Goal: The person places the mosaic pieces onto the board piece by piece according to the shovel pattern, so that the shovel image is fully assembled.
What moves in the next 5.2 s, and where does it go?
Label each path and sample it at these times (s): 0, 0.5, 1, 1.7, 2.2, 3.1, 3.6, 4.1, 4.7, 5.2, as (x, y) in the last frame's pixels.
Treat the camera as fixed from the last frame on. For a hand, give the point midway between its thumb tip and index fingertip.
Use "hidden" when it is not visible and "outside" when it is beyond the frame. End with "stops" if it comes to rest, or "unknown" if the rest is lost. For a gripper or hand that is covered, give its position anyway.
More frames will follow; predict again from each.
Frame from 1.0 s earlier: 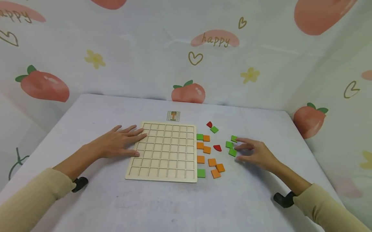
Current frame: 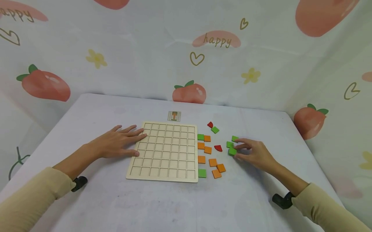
green square tile: (232, 151) (211, 155) (190, 162) (174, 172) stops
right hand: (234, 150) (212, 155) (189, 160) (172, 170) (170, 172) (176, 167) (212, 144) (234, 138) (237, 138) (234, 135)

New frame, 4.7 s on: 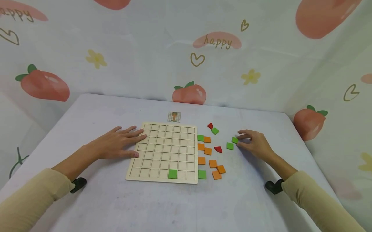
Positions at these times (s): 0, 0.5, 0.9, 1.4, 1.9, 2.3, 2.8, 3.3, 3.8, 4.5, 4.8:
green square tile: (235, 140) (232, 137) (220, 139) (196, 153) (179, 161) (170, 167) (166, 173) (163, 173) stops
right hand: (237, 139) (234, 136) (221, 138) (197, 152) (179, 161) (169, 166) (164, 172) (162, 173) (160, 173) (167, 168) (187, 154)

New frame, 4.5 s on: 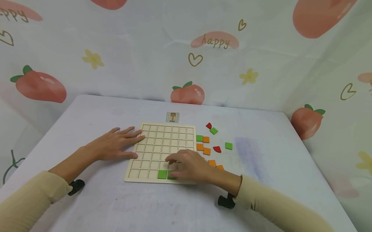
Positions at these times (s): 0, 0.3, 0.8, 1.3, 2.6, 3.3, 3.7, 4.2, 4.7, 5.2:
green square tile: (228, 146) (228, 146) (228, 146) (229, 146) (195, 144) (174, 154) (161, 166) (155, 173) stops
right hand: (165, 169) (185, 155) (222, 142) (229, 145) (195, 143) (172, 154) (158, 166) (151, 173) stops

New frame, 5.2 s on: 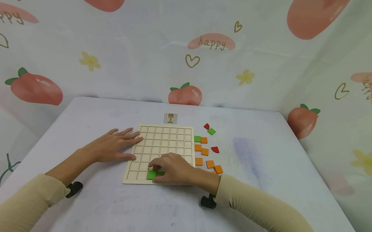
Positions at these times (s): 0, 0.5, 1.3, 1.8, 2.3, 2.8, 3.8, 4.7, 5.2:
orange square tile: (218, 169) (218, 169) (218, 169) (218, 169) (218, 169) (218, 169) (217, 163) (186, 155) (172, 159)
right hand: (148, 176) (148, 176) (147, 177) (163, 169) (199, 162) (217, 167) (218, 163) (185, 155) (171, 159)

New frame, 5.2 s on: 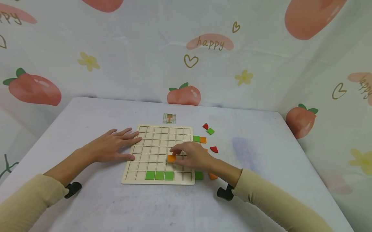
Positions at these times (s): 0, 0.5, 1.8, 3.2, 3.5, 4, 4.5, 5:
orange square tile: (171, 159) (163, 164) (160, 166) stops
orange square tile: (213, 177) (213, 177) (213, 177) (213, 177) (213, 175) (210, 171) (193, 158) (176, 154)
right hand: (170, 159) (160, 164) (158, 166) (212, 175) (212, 175) (210, 171) (193, 159) (175, 155)

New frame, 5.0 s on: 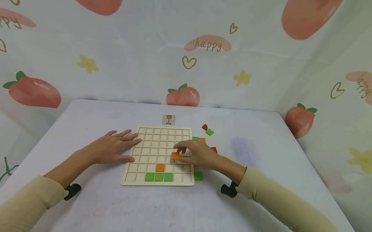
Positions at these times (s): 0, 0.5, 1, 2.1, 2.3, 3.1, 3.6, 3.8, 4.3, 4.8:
orange square tile: (175, 155) (165, 157) (162, 158) stops
orange square tile: (208, 164) (208, 164) (208, 164) (208, 164) (208, 164) (208, 164) (207, 164) (205, 162) (195, 153) (178, 148)
right hand: (174, 156) (163, 157) (160, 158) (165, 157) (176, 155) (207, 165) (207, 164) (205, 162) (194, 154) (177, 148)

